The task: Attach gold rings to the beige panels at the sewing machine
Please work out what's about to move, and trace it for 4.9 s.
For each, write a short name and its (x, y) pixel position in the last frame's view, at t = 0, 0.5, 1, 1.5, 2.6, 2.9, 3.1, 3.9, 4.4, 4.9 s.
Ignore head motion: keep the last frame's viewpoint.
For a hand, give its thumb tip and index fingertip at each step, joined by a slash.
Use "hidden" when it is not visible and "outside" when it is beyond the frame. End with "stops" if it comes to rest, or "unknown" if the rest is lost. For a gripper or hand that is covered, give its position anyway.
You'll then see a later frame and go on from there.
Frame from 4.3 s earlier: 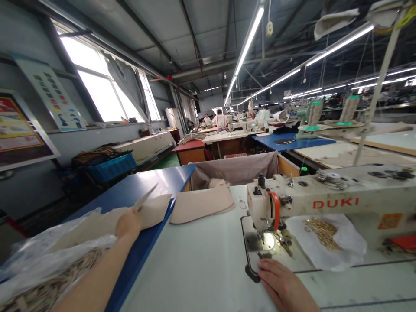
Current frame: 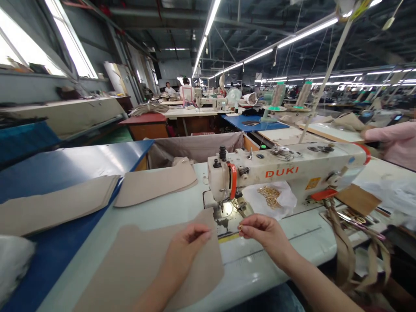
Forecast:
beige fabric panel: (151, 264) (151, 264) (151, 264) (151, 264) (151, 264) (151, 264) (151, 264) (150, 267) (153, 276) (155, 276)
small gold ring: (240, 228) (227, 238) (220, 249) (216, 258) (213, 267) (213, 267) (213, 268) (219, 245) (209, 228) (210, 226)
short beige fabric strip: hidden (219, 239) (215, 249) (210, 259) (217, 262) (217, 263) (217, 265) (224, 242) (214, 228) (215, 226)
left hand: (209, 234)/(209, 235) (216, 245)/(216, 244) (217, 251)/(215, 251) (218, 259)/(216, 258) (217, 269)/(207, 272) (217, 266)/(210, 265) (215, 268)/(211, 270) (207, 227)/(207, 215) (210, 235)/(211, 221) (213, 227)/(217, 233)
right hand: (242, 229)/(240, 227) (228, 239)/(229, 236) (221, 248)/(218, 246) (215, 255)/(218, 256) (222, 266)/(224, 269) (223, 267)/(224, 272) (220, 269)/(219, 266) (229, 246)/(230, 252) (216, 230)/(215, 232) (218, 226)/(217, 234)

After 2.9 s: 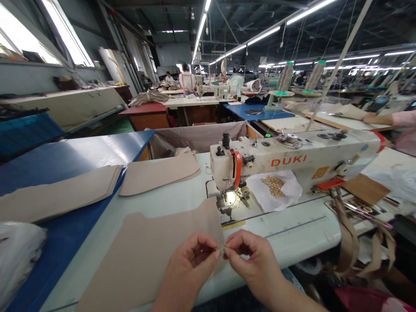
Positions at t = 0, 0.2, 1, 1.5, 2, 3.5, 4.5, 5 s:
beige fabric panel: (155, 253) (155, 253) (155, 251) (159, 260) (161, 260) (166, 254) (167, 251) (167, 250)
small gold ring: (217, 252) (217, 253) (222, 232) (212, 216) (213, 214) hidden hidden hidden
short beige fabric strip: (221, 249) (221, 251) (227, 229) (217, 215) (218, 214) hidden hidden hidden
left hand: (221, 252)/(214, 251) (219, 254)/(215, 255) (210, 215)/(210, 203) (213, 222)/(214, 209) (216, 215)/(220, 220) (218, 215)/(221, 218) stops
right hand: (226, 253)/(228, 257) (223, 254)/(223, 252) (232, 233)/(233, 238) (219, 217)/(218, 219) (221, 214)/(220, 222) (225, 244)/(228, 245) (221, 241)/(222, 243) (222, 240)/(221, 241)

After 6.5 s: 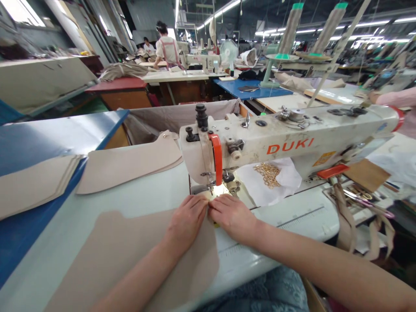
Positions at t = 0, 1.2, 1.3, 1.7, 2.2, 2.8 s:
beige fabric panel: (136, 257) (152, 235) (150, 238) (146, 248) stops
left hand: (208, 205)/(211, 206) (209, 194)/(214, 195) (208, 194)/(214, 195) (209, 199)/(213, 195) (209, 202)/(212, 197) (208, 197)/(213, 193)
right hand: (210, 217)/(212, 216) (214, 203)/(215, 206) (214, 204)/(215, 205) (214, 212)/(215, 211) (213, 212)/(215, 211) (214, 208)/(214, 207)

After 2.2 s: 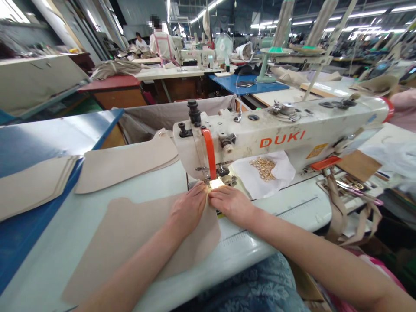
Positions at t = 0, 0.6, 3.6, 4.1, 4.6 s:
beige fabric panel: (144, 240) (144, 240) (115, 165) stops
right hand: (211, 206)/(212, 205) (211, 202)/(211, 202) (207, 225)/(202, 223) (207, 226)/(202, 223) (212, 230)/(201, 230)

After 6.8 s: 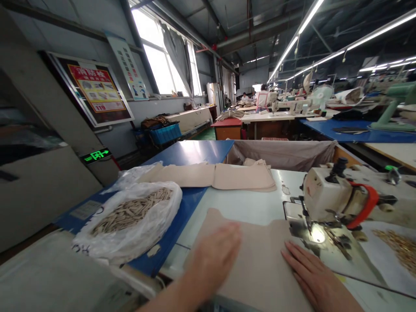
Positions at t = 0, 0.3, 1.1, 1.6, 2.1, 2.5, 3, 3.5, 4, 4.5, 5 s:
beige fabric panel: (250, 260) (264, 232) stops
small gold ring: hidden hidden hidden hidden hidden hidden hidden hidden hidden (380, 241) (340, 255)
white wrapper holding gold rings: (395, 251) (395, 251) (395, 251) (395, 251) (407, 244) outside outside stops
left hand: (234, 244)/(239, 235) (154, 196)/(154, 198) unknown
right hand: (299, 274)/(282, 254) (299, 275)/(282, 254) (298, 262)/(285, 245) (414, 262)/(395, 237) outside outside (414, 249)/(390, 238) (368, 232)/(369, 224) (364, 228)/(365, 221) (378, 236)/(371, 236) (347, 253)/(342, 254)

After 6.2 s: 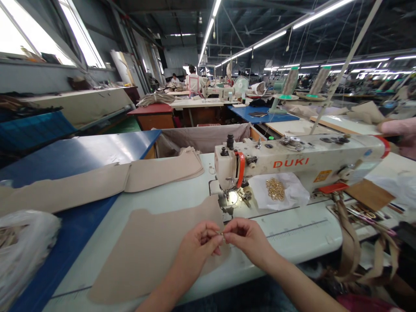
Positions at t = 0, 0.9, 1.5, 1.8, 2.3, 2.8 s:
small gold ring: (222, 234) (215, 249) (217, 246) (217, 246) (217, 249) (218, 244)
short beige fabric strip: (218, 235) (216, 246) (222, 241) (221, 243) (222, 247) (223, 244)
left hand: (224, 237)/(220, 233) (213, 251)/(213, 253) (218, 250)/(213, 251) (220, 246)/(215, 246) (217, 250)/(217, 249) (214, 240)/(215, 231)
right hand: (223, 236)/(225, 235) (216, 263)/(217, 248) (223, 245)/(229, 249) (221, 245)/(227, 247) (222, 249)/(224, 251) (228, 247)/(228, 250)

